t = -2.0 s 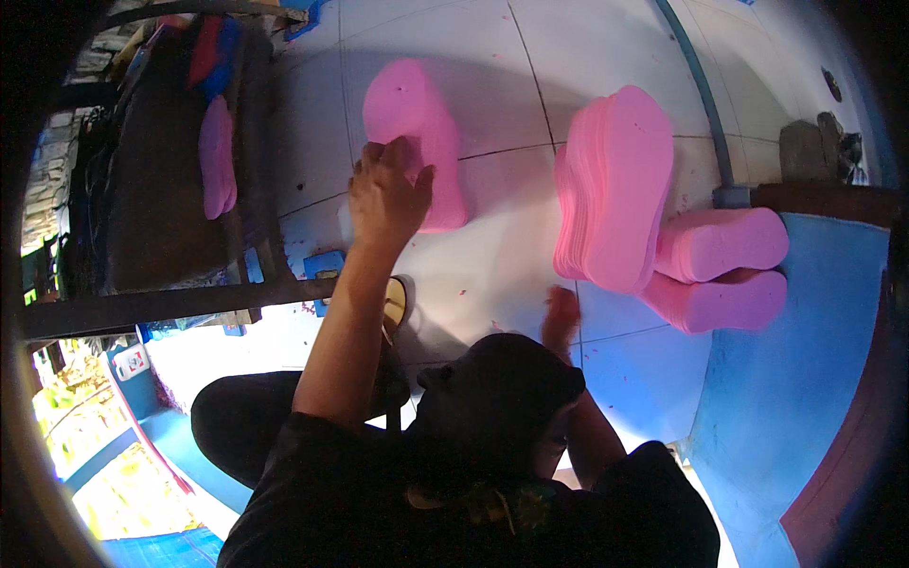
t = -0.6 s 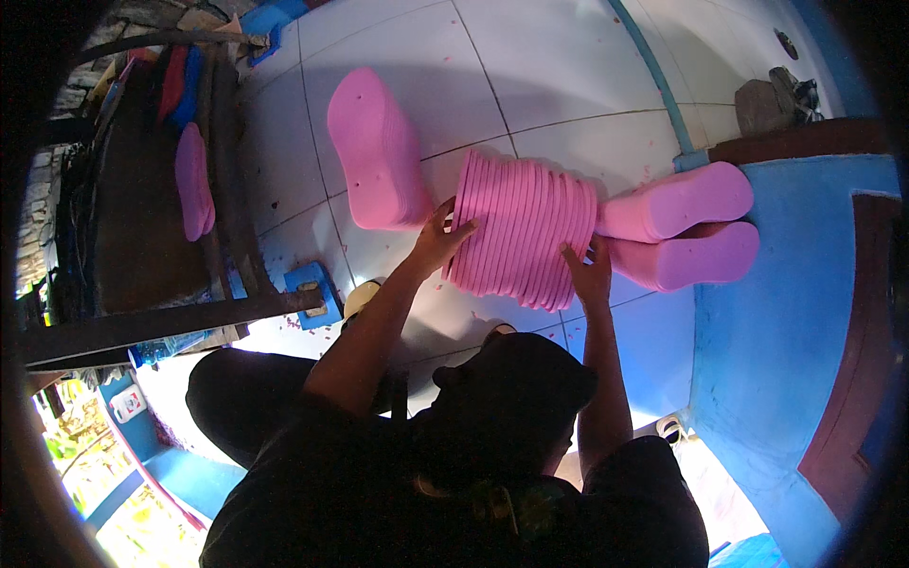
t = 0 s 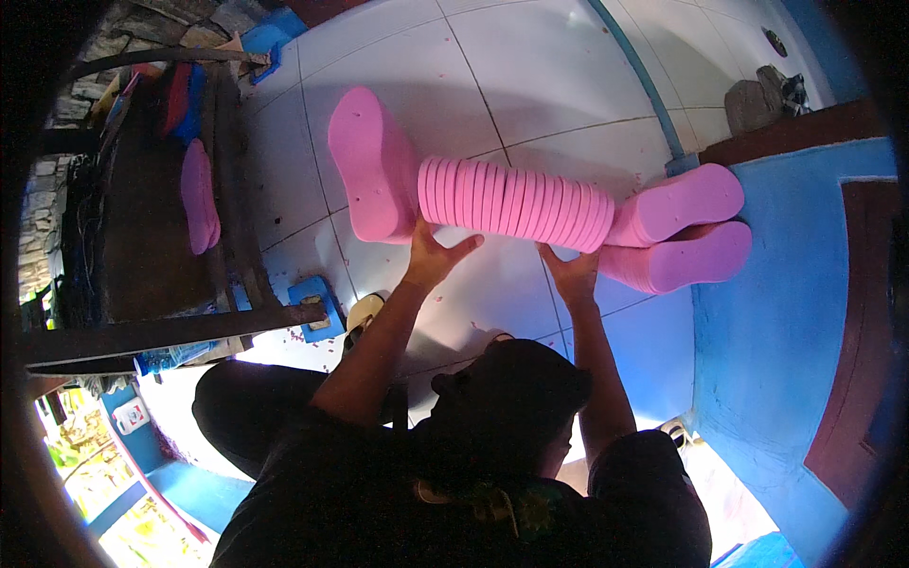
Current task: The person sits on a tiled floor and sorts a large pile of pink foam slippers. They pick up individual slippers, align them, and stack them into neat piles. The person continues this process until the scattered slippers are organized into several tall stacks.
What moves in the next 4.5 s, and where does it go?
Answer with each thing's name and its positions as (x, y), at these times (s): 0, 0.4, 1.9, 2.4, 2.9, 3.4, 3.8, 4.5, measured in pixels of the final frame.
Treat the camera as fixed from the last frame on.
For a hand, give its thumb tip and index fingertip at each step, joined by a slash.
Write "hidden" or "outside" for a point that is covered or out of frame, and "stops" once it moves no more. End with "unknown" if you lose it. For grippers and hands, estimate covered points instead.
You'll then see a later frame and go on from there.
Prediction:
stack of pink foam soles: (514, 203) (503, 213) (505, 228) (507, 229) stops
left hand: (478, 240)/(451, 198) (468, 230)/(446, 215) (472, 250)/(444, 226) (473, 249)/(448, 229) (473, 249)/(450, 230) (478, 249)/(456, 231) (479, 244)/(454, 232) (449, 228)/(450, 231)
right hand: (537, 245)/(580, 215) (554, 243)/(574, 227) (539, 244)/(572, 232) (523, 242)/(580, 223) (511, 239)/(581, 215) (498, 237)/(572, 205) stops

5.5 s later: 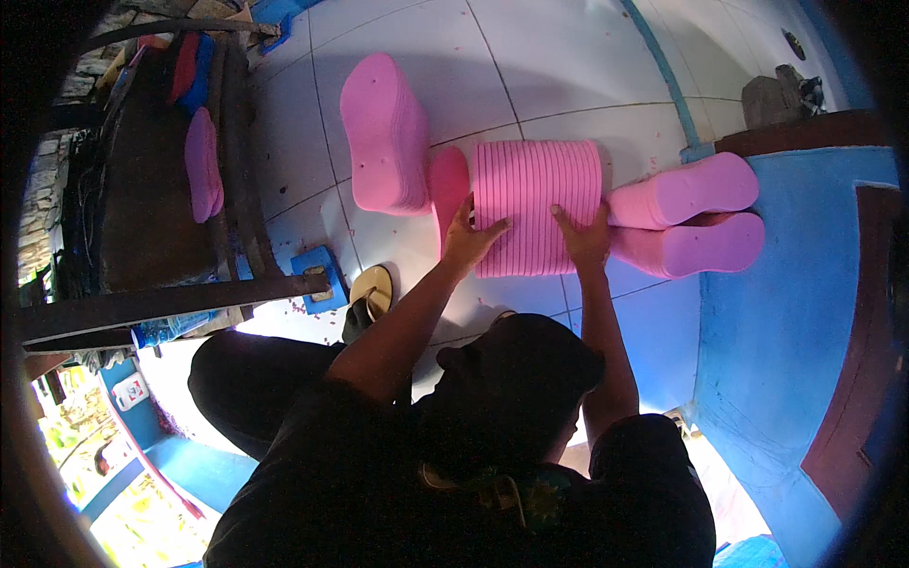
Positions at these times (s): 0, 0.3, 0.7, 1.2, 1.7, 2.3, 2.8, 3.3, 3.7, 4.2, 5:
stack of pink foam soles: (537, 206) (539, 200) (687, 127) (806, 258) (809, 260) (811, 243) (806, 236) (818, 241) stops
stack of pink foam soles: (384, 138) (384, 138) (384, 138) (384, 138) (384, 138) (384, 138) (384, 138) (384, 138) (402, 128) (407, 139) (516, 90)
left hand: (510, 219)/(486, 195) (509, 207)/(483, 187) (614, 96)/(618, 25) (839, 282)/(847, 219) (836, 273)/(839, 210) (827, 276)/(846, 218) (821, 266)/(847, 190) (340, 93)/(321, 79) (359, 163)/(380, 153) (376, 156)/(397, 153) (458, 119)/(482, 109)
right hand: (556, 212)/(588, 199) (555, 210)/(590, 193) (745, 160)/(731, 142) unknown

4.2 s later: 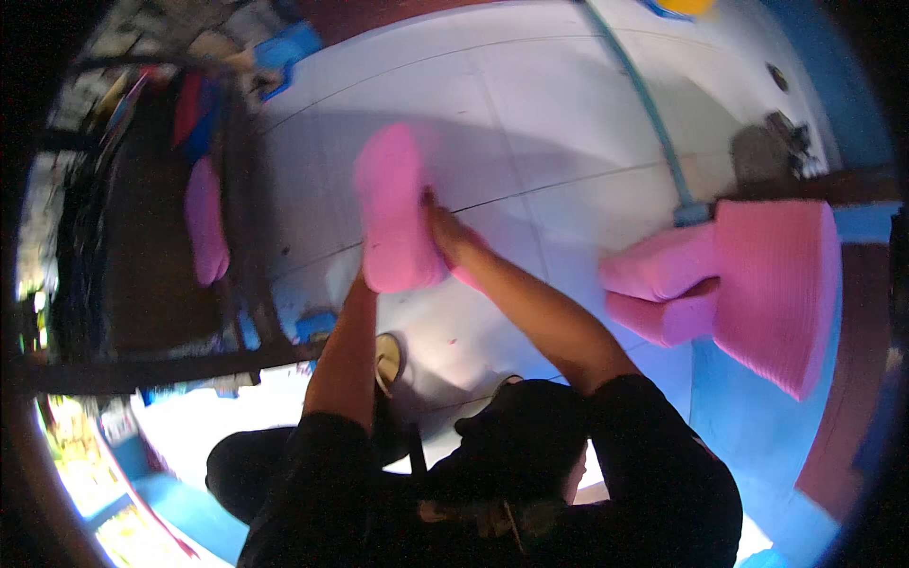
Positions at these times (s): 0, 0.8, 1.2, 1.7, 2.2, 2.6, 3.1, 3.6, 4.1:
stack of pink foam soles: (401, 210) (524, 186) (747, 287) (732, 272) (744, 280) stops
single pink foam sole: (466, 277) (466, 277) (466, 277) (466, 277) (466, 277) (466, 277) (466, 277) (526, 254) (446, 196)
thin bunch of pink foam soles: hidden hidden hidden hidden hidden (812, 281) (840, 287) (813, 288) (813, 288)
left hand: (371, 226)/(390, 221) (453, 203)/(475, 187) (677, 249)/(656, 255) (685, 253)/(661, 258) (689, 264)/(672, 265) (655, 247)/(640, 245) (485, 151)/(481, 156) (482, 269)/(498, 214) (399, 213)/(422, 184)
right hand: (418, 199)/(416, 203) (550, 158)/(498, 150) (751, 257)/(713, 231) (708, 364)/(693, 346) (735, 391)/(734, 377) (791, 353)/(835, 344) (819, 355)/(855, 346) (563, 488)/(609, 455) (562, 439)/(600, 396)

